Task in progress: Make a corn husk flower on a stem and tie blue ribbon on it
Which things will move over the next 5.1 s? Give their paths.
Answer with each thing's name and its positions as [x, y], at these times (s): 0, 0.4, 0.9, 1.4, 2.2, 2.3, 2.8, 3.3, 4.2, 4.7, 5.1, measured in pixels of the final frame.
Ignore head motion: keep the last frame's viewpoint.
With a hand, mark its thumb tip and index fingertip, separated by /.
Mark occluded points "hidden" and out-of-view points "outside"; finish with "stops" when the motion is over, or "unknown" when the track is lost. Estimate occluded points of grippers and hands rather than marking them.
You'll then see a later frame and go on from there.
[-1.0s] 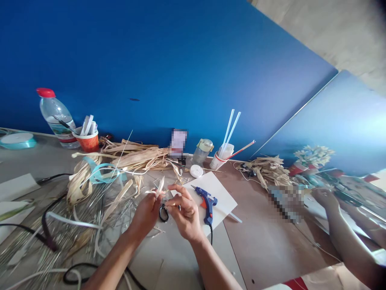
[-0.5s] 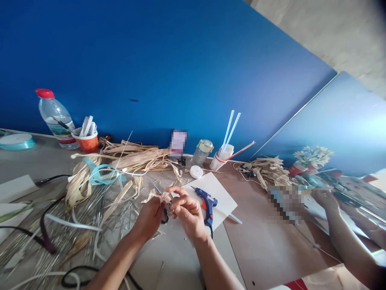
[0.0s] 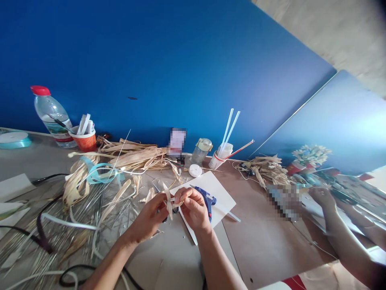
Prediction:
corn husk flower: [169, 201] [167, 197] [160, 190] [163, 190] [163, 189] [162, 189] [162, 189] [165, 190] [158, 188] [165, 191] [162, 190]
left hand: [172, 207]/[177, 203] [167, 198]/[168, 205] [160, 191]/[159, 193] [162, 193]/[159, 194] [163, 193]/[161, 194] [163, 193]/[161, 194] [163, 193]/[160, 193] [164, 195]/[162, 195] [158, 192]/[156, 191] [164, 195]/[162, 195] [159, 192]/[157, 192]
right hand: [185, 199]/[183, 201] [188, 192]/[187, 193] [179, 196]/[179, 196] [174, 198]/[172, 190] [169, 195]/[172, 199] [168, 195]/[171, 199] [169, 194]/[172, 198] [167, 194]/[170, 199] [188, 185]/[188, 193] [169, 193]/[173, 197] [184, 189]/[188, 192]

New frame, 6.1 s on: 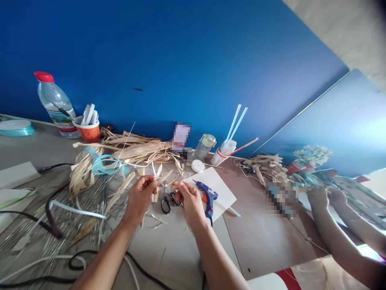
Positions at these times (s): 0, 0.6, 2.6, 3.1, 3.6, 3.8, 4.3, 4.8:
corn husk flower: [157, 178] [158, 179] [154, 175] [157, 179] [152, 175] [154, 178] [153, 177] [142, 174]
red chopstick wrapper: [244, 147] [244, 147] [270, 138] [167, 216] [164, 222] [174, 224] [178, 233] [156, 193]
wooden chopstick: hidden hidden hidden [161, 259] [167, 263] [183, 259] [185, 253] [168, 217]
wooden chopstick: hidden hidden hidden [163, 259] [169, 263] [186, 259] [186, 253] [169, 218]
left hand: [159, 180]/[156, 180] [161, 182]/[158, 182] [158, 179]/[155, 181] [165, 185]/[165, 185] [161, 180]/[157, 191] [163, 183]/[159, 189] [163, 182]/[163, 187] [152, 174]/[151, 182]
right hand: [178, 183]/[174, 184] [184, 174]/[183, 173] [289, 126]/[286, 125] [167, 189]/[169, 194] [158, 198]/[162, 206] [164, 192]/[163, 202] [164, 191]/[165, 203] [159, 202]/[157, 212]

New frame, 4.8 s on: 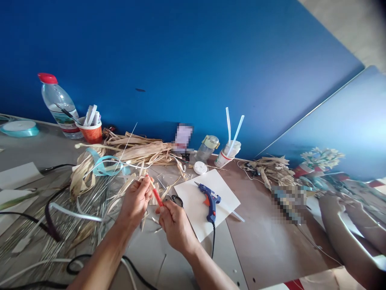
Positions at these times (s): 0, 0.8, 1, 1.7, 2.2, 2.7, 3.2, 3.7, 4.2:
corn husk flower: [142, 176] [140, 177] [129, 174] [139, 176] [144, 177] [143, 178] [147, 177] stops
red chopstick wrapper: [157, 197] [158, 197] [167, 204] [158, 198] [192, 175] [169, 184] stops
wooden chopstick: [169, 223] [148, 177] [147, 187] [145, 184] [165, 212] [166, 216] stops
wooden chopstick: [171, 225] [150, 177] [149, 186] [147, 183] [168, 211] [161, 202] [245, 153] [244, 144] [239, 147]
left hand: [153, 177]/[152, 184] [150, 176]/[149, 179] [138, 173]/[139, 175] [153, 177]/[145, 186] [155, 178]/[146, 187] [158, 178]/[149, 186] [159, 179]/[153, 187] stops
right hand: [160, 206]/[158, 216] [160, 205]/[153, 217] [178, 213]/[180, 224] [173, 202]/[169, 203] [197, 177]/[206, 159] [165, 204]/[162, 203] [239, 159]/[234, 161] [241, 147]/[238, 148] [238, 150]/[235, 152]

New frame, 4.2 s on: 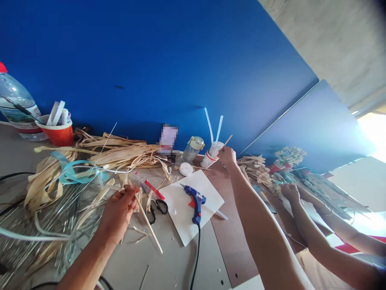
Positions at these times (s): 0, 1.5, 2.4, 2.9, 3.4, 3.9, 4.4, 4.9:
corn husk flower: [128, 183] [127, 185] [124, 184] [121, 184] [127, 186] [135, 187] [143, 192] [145, 198]
wooden chopstick: [149, 225] [145, 194] [151, 203] [153, 203] [165, 193] [160, 203] [164, 208] [162, 205]
left hand: [140, 184]/[134, 193] [142, 187]/[135, 201] [136, 186]/[137, 189] [135, 186]/[135, 189] [142, 187]/[143, 190] [149, 190]/[145, 199] [149, 196]/[143, 208] [151, 201]/[154, 205]
right hand: [222, 151]/[219, 152] [155, 204]/[148, 201] [149, 208]/[152, 206] [148, 207]/[152, 200] [157, 191]/[159, 201] [155, 189]/[154, 199] [158, 199]/[153, 207] [155, 194]/[153, 216]

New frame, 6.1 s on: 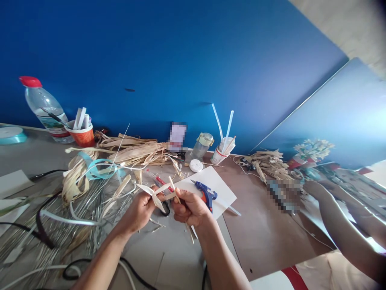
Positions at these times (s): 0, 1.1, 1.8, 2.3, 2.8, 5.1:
corn husk flower: [155, 194] [156, 191] [154, 196] [149, 189] [157, 192] [146, 183]
wooden chopstick: [182, 209] [177, 207] [181, 210] [177, 206] [181, 198] [185, 201]
left hand: [163, 199]/[163, 202] [167, 196]/[168, 206] [165, 202]/[159, 205] [164, 192]/[158, 201] [169, 197]/[168, 201] [159, 187]/[152, 199]
right hand: [178, 186]/[181, 199] [169, 185]/[168, 203] [175, 187]/[180, 207] [175, 181]/[169, 201] [174, 184]/[176, 194] [179, 184]/[183, 193]

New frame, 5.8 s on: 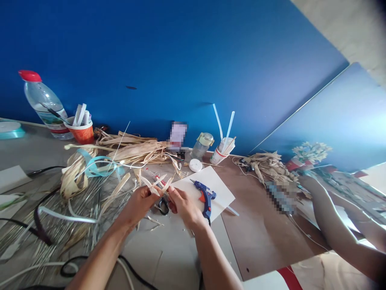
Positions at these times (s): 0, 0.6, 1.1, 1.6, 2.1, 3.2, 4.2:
corn husk flower: [155, 187] [157, 190] [150, 187] [146, 181] [141, 180] [144, 183] [145, 183]
wooden chopstick: [178, 205] [178, 208] [193, 200] [187, 217] stops
black-handled scissors: [164, 205] [164, 205] [164, 205] [164, 205] [161, 206] [177, 191] [183, 179]
left hand: [164, 191]/[162, 200] [166, 198]/[168, 207] [158, 191]/[157, 195] [153, 183]/[151, 183] [150, 181]/[146, 183] [150, 185]/[151, 181] [158, 186]/[160, 182]
right hand: [169, 186]/[169, 200] [167, 190]/[170, 213] [189, 178]/[195, 200] [179, 188]/[181, 178] [165, 198]/[160, 197] [175, 192]/[172, 181] [180, 177]/[178, 171]

